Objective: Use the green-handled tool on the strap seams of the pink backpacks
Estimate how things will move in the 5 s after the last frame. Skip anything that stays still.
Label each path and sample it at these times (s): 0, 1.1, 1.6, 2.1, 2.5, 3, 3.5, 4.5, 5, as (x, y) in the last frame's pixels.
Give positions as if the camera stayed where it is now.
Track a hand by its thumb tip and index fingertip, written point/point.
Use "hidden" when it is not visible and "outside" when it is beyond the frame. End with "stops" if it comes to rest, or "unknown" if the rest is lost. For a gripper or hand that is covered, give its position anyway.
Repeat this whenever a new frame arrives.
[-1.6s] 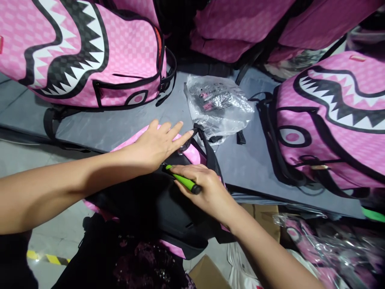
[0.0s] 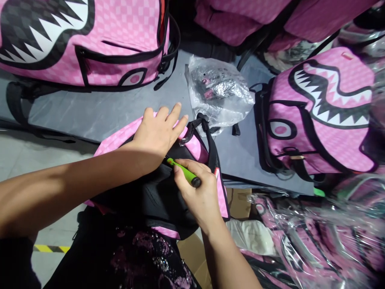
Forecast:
green-handled tool: (185, 173) (184, 171) (186, 171) (182, 168) (183, 171) (155, 181) (147, 193) (132, 178) (127, 174)
pink shark-mouth backpack: (158, 181) (157, 181) (158, 179) (158, 181) (162, 187) (170, 196) (173, 200) (167, 194) (161, 198)
left hand: (170, 138)/(187, 118) (171, 136)/(186, 118) (167, 132)/(184, 118) (165, 136)/(183, 118) (163, 140)/(183, 118) (132, 163)/(156, 110) (127, 152)/(150, 112) (107, 154)/(124, 112) (105, 152)/(123, 111)
right hand: (175, 166)/(172, 162) (174, 165)/(170, 161) (174, 167)/(170, 158) (176, 165)/(172, 160) (175, 166)/(170, 161) (147, 180)/(141, 167) (142, 192)/(136, 177) (126, 180)/(117, 171) (120, 176)/(113, 167)

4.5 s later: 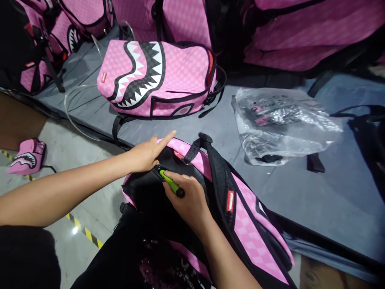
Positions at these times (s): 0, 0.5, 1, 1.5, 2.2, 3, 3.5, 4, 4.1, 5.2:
green-handled tool: (171, 183) (168, 180) (169, 178) (172, 179) (170, 176) (171, 177) (173, 179) (169, 175) (171, 177) (173, 178)
pink shark-mouth backpack: (202, 210) (194, 211) (184, 204) (185, 204) (183, 198) (185, 197) stops
right hand: (166, 183)/(161, 174) (162, 179)/(159, 171) (161, 176)/(159, 169) (163, 181)/(163, 170) (167, 178)/(160, 169) stops

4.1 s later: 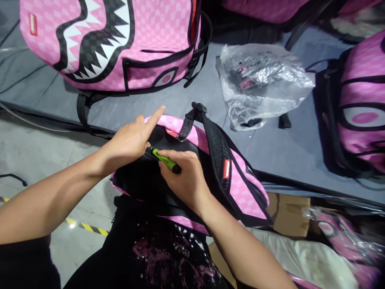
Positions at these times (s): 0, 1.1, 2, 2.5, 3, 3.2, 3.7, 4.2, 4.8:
green-handled tool: (166, 161) (169, 161) (166, 160) (261, 162) (285, 133) (289, 136) (229, 153) (206, 158) (203, 155)
pink shark-mouth backpack: (185, 177) (185, 176) (185, 176) (190, 180) (194, 184) (196, 185) (185, 202) (170, 199) (172, 193)
right hand: (161, 162)/(155, 154) (161, 161)/(155, 153) (159, 160)/(154, 152) (247, 146)/(226, 141) (255, 123)/(251, 123) (262, 126)/(254, 126) (213, 150)/(204, 148) (173, 158)/(167, 161) (171, 160)/(169, 163)

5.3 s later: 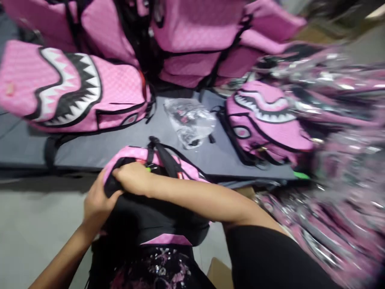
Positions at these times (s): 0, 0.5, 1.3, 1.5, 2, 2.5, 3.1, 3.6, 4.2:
pink shark-mouth backpack: (153, 201) (161, 208) (362, 241) (346, 210) (314, 147) (295, 110) stops
pink shark-mouth backpack: (75, 90) (75, 90) (75, 90) (75, 90) (94, 94) (89, 92) (176, 220) (151, 193) (158, 180)
left hand: (123, 187)/(107, 167) (126, 180)/(116, 161) outside/(379, 125) unknown
right hand: (119, 179)/(118, 180) (185, 171)/(178, 165) unknown

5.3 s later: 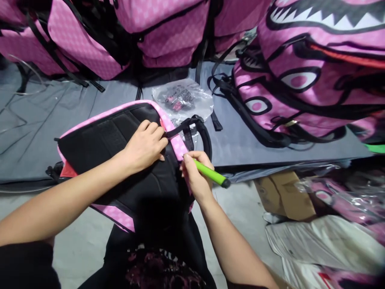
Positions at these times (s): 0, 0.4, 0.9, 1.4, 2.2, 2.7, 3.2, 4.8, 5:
green-handled tool: (209, 173) (194, 164) (186, 163) (188, 163) (184, 167) (179, 176) (183, 174) (170, 166) (176, 169)
pink shark-mouth backpack: (126, 165) (123, 162) (117, 157) (119, 155) (125, 168) (149, 233) (144, 218) (100, 185) (108, 210)
left hand: (164, 154)/(161, 143) (162, 159)/(160, 156) (162, 159)/(160, 159) (161, 159)/(159, 159) (153, 155)/(145, 145) (147, 179)/(147, 165) (141, 178)/(128, 164) (25, 145)/(24, 133) (69, 162)/(78, 145)
right hand: (187, 153)/(187, 155) (180, 150)/(175, 158) (170, 151)/(170, 160) (170, 152)/(170, 160) (166, 161)/(168, 148) (162, 167)/(158, 157) (165, 165)/(165, 156) (155, 161)/(162, 155) (159, 165)/(161, 161)

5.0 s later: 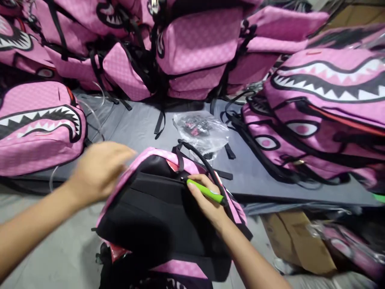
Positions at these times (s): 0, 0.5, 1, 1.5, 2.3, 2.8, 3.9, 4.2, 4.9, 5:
green-handled tool: (205, 191) (208, 220) (203, 217) (195, 205) (188, 188) (177, 188) (171, 192) stops
pink shark-mouth backpack: (168, 217) (194, 223) (187, 219) (175, 214) (169, 210) (159, 204) (155, 203) stops
left hand: (123, 168)/(138, 155) (174, 193)/(183, 159) (165, 185)/(181, 155) (165, 180)/(182, 159) (160, 178)/(167, 151) (162, 172)/(167, 154) (174, 177)/(170, 150) (174, 176)/(169, 150) stops
right hand: (189, 184)/(188, 181) (189, 209)/(188, 203) (184, 207)/(183, 201) (178, 198)/(180, 198) (173, 192)/(172, 185) (171, 189)/(163, 186) (164, 191)/(161, 187) stops

